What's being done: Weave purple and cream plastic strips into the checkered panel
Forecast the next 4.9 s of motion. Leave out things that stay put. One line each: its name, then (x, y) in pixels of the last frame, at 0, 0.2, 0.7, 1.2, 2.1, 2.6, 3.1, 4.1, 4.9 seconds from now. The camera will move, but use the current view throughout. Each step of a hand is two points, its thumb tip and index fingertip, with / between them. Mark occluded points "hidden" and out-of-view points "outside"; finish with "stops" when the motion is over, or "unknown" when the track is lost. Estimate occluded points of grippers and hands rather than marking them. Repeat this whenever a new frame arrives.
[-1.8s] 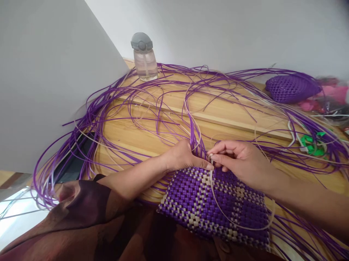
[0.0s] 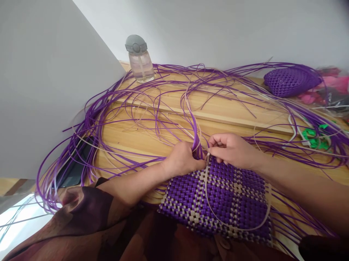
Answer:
cream plastic strip: (216, 216) (218, 218) (223, 209) (224, 207) (220, 207) (220, 207) (221, 206) (221, 210) (221, 206)
left hand: (205, 162)/(201, 163) (206, 163)/(202, 164) (209, 164)/(205, 159) (210, 164)/(206, 160) (211, 154)/(206, 157) (211, 155)/(206, 157) (211, 155)/(206, 156) (211, 170)/(203, 167) (215, 159)/(208, 156)
right hand: (210, 153)/(212, 155) (216, 159)/(221, 163) (200, 144)/(205, 145) (212, 149)/(208, 149) (273, 126)/(284, 133) unknown

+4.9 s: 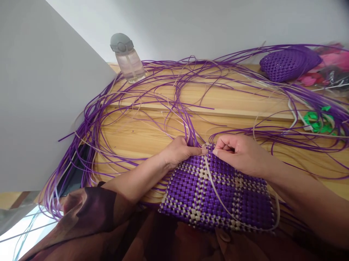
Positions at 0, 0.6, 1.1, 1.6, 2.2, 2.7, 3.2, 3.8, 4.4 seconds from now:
cream plastic strip: (220, 201) (227, 173) (215, 163) (207, 152) (205, 150) (204, 150) (205, 151) (205, 152) hidden
purple plastic strip: hidden hidden hidden hidden (226, 152) (224, 165) (205, 160) (208, 145) (207, 147)
right hand: (216, 152)/(220, 157) (254, 191)/(228, 181) (220, 153)/(223, 159) (207, 141)/(206, 146) (237, 158)/(232, 155) (234, 171)/(232, 171) (212, 160)/(209, 163) (211, 146)/(205, 144) (211, 148)/(212, 154)

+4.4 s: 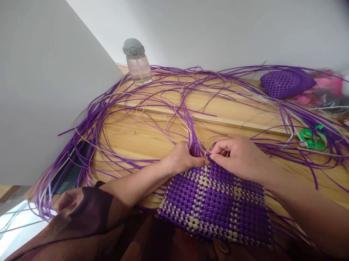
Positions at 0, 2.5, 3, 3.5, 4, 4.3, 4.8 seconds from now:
purple plastic strip: (209, 154) (170, 159) (167, 64) (166, 166) (178, 95) (192, 142) (137, 18)
left hand: (210, 163)/(203, 163) (208, 163)/(203, 156) (210, 163)/(205, 159) (206, 163)/(202, 159) (209, 163)/(203, 160) (208, 163)/(201, 157) (211, 162)/(202, 161)
right hand: (213, 155)/(213, 162) (187, 151)/(190, 157) (161, 66)/(164, 85) (194, 157)/(199, 161) (179, 100)/(187, 114) (198, 151)/(203, 151) (145, 40)/(153, 51)

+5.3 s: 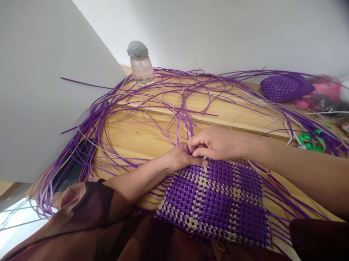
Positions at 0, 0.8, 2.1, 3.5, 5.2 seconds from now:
cream plastic strip: hidden (204, 160) (206, 157) (213, 173) (210, 133)
purple plastic strip: (179, 130) (175, 125) (179, 128) (177, 125) (183, 130)
left hand: (210, 165)/(206, 156) (207, 154)/(205, 154) (205, 162)/(202, 157) (209, 161)/(203, 160) (214, 162)/(207, 160)
right hand: (198, 154)/(199, 158) (193, 148)/(194, 150) (212, 155)/(214, 159) (216, 180)/(218, 187) (211, 110)/(210, 118)

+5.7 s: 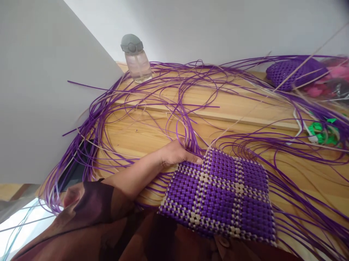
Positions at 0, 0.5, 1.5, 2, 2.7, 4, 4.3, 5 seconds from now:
purple and cream checkered woven panel: (218, 195) (216, 195) (214, 198) (212, 202) (213, 202) (213, 201) stops
purple plastic strip: (177, 129) (175, 130) (203, 147) (203, 150) (201, 151) (209, 152) (207, 153) (209, 151)
left hand: (204, 163)/(204, 158) (204, 164)/(204, 157) (205, 165)/(201, 156) (206, 165)/(203, 159) (207, 164)/(204, 157) (208, 164)/(202, 156) (208, 162)/(205, 156) (209, 155)/(203, 155)

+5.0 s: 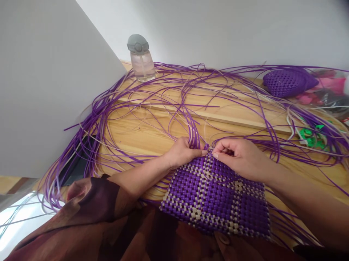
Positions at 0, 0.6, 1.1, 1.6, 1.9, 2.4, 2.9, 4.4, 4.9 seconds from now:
purple plastic strip: (210, 150) (211, 173) (209, 159) (207, 148) (206, 144) (225, 157) (208, 158) hidden hidden
right hand: (216, 155)/(217, 159) (210, 174)/(214, 167) unknown

